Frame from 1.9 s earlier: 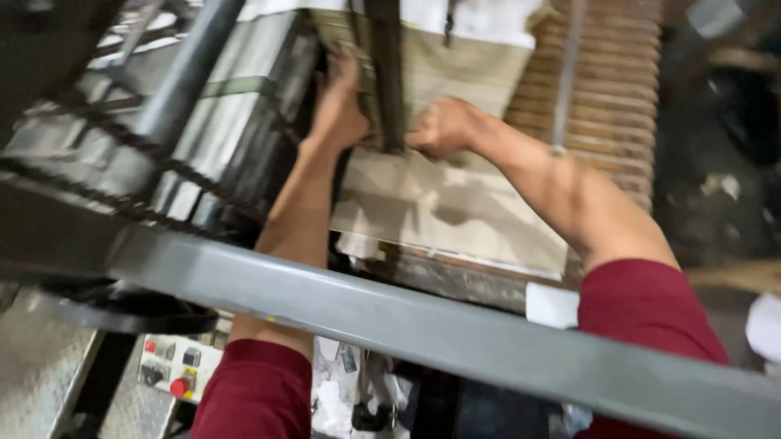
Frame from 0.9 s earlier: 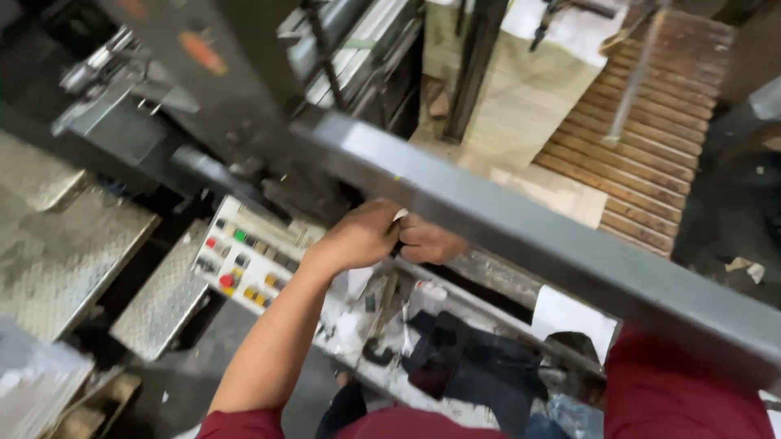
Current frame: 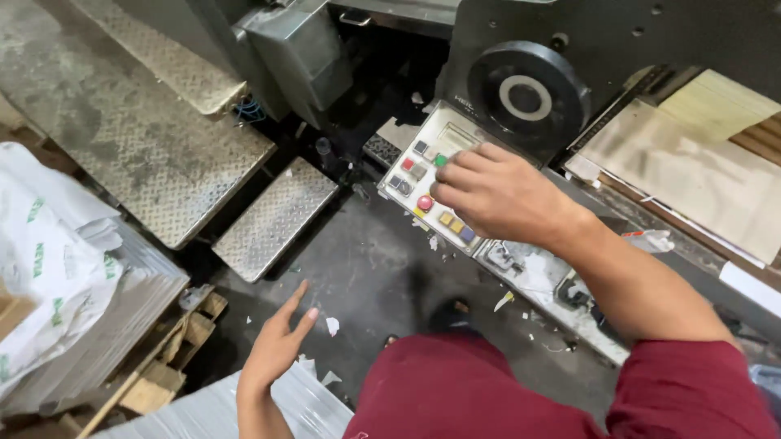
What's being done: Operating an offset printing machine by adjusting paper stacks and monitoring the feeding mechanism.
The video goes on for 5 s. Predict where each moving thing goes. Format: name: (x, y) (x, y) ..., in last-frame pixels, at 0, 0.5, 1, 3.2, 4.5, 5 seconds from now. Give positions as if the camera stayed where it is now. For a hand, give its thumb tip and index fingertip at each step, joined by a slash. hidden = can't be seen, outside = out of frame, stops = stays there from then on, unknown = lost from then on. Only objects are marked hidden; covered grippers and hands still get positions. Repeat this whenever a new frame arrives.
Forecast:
left hand: (316, 315)/(304, 285) (249, 264)/(243, 241) (230, 202)/(229, 183) (290, 41)/(274, 16) stops
right hand: (456, 208)/(439, 198) (383, 111)/(367, 97) (381, 53)/(365, 26) (505, 169)/(516, 160) unknown

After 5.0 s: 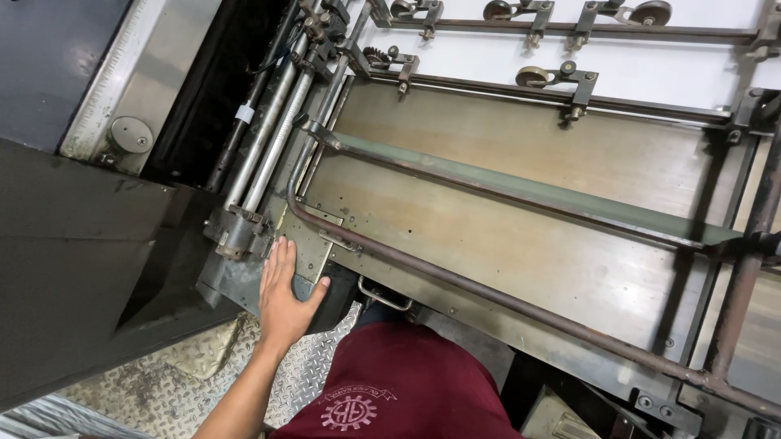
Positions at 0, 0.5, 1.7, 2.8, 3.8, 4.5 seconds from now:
left hand: (326, 280)/(288, 240) (326, 278)/(289, 238) (378, 342)/(381, 329) (378, 312)/(381, 293) (396, 303)/(393, 289) (394, 307)/(396, 287)
right hand: (605, 431)/(618, 411) outside/(621, 418) outside outside outside outside

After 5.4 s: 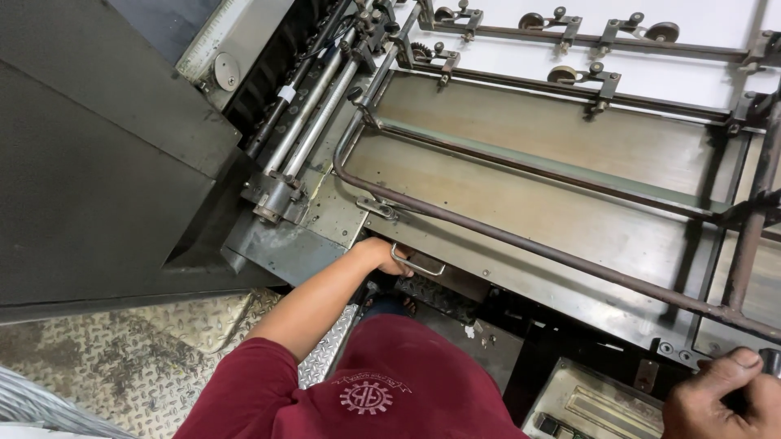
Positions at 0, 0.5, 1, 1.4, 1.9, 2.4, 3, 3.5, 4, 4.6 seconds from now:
left hand: (410, 276)/(412, 262) (410, 278)/(413, 260) (410, 278)/(414, 261) (411, 277)/(411, 264) (409, 278)/(414, 261) (410, 279)/(411, 265) (405, 277)/(409, 259) (401, 274)/(403, 257) (403, 272)/(404, 256) (396, 282)/(403, 256)
right hand: (740, 374)/(703, 390) (738, 375)/(706, 387) (739, 378)/(705, 384) (742, 377)/(709, 391) (737, 376)/(705, 389) (738, 378)/(706, 394) (728, 375)/(699, 399) (726, 375)/(703, 385) (725, 367)/(703, 381) (726, 334)/(711, 367)

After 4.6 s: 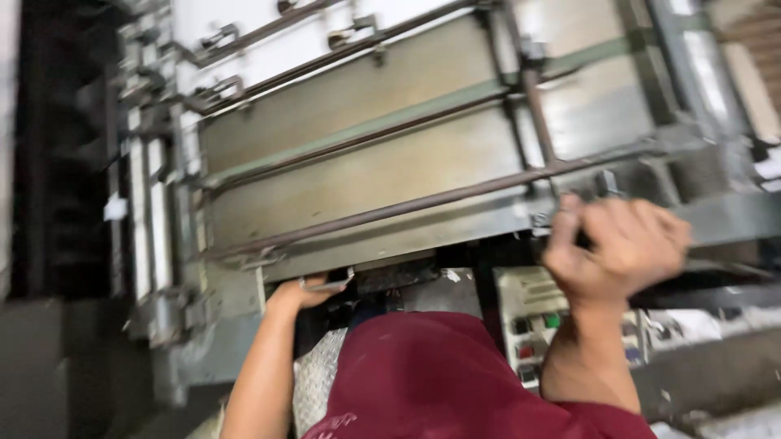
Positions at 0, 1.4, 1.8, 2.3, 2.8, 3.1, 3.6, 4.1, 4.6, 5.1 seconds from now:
right hand: (577, 198)/(582, 233) (594, 233)/(587, 253) (588, 233)/(582, 248) (585, 232)/(577, 244) (585, 230)/(578, 248) stops

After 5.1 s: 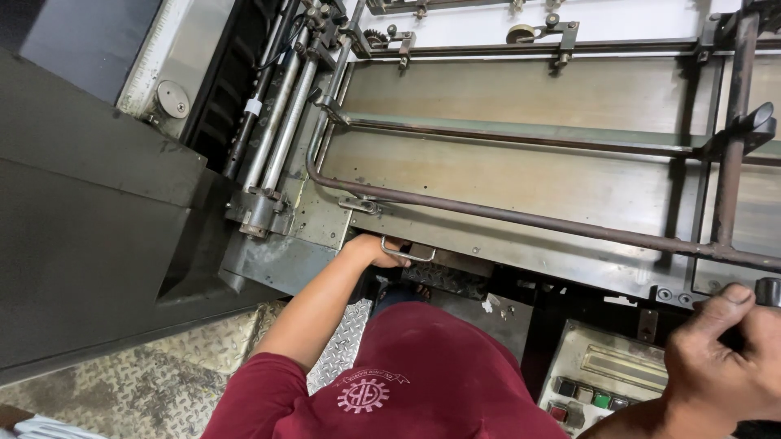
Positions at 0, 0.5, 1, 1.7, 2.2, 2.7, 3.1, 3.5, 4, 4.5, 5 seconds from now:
left hand: (408, 266)/(407, 246) (408, 265)/(407, 246) (408, 265)/(407, 246) (409, 264)/(407, 246) (409, 265)/(409, 245) (409, 264)/(409, 248) (410, 261)/(411, 245) (413, 261)/(412, 246) (417, 325)/(409, 308) outside/(589, 420) outside
right hand: (735, 321)/(715, 341) (736, 325)/(714, 338) (735, 322)/(714, 344) (739, 323)/(717, 342) (738, 326)/(715, 341) (743, 334)/(719, 333) (746, 334)/(720, 332) (752, 339)/(725, 341) outside/(767, 355) outside outside

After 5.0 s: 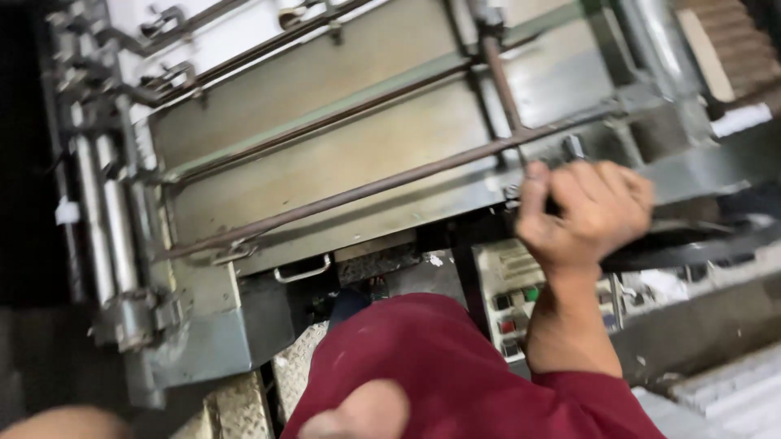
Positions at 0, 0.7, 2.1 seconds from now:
left hand: (509, 191)/(513, 110) (357, 340)/(355, 334) (362, 265)/(364, 236)
right hand: (543, 163)/(546, 192) (537, 180)/(546, 214) (405, 160)/(403, 137)

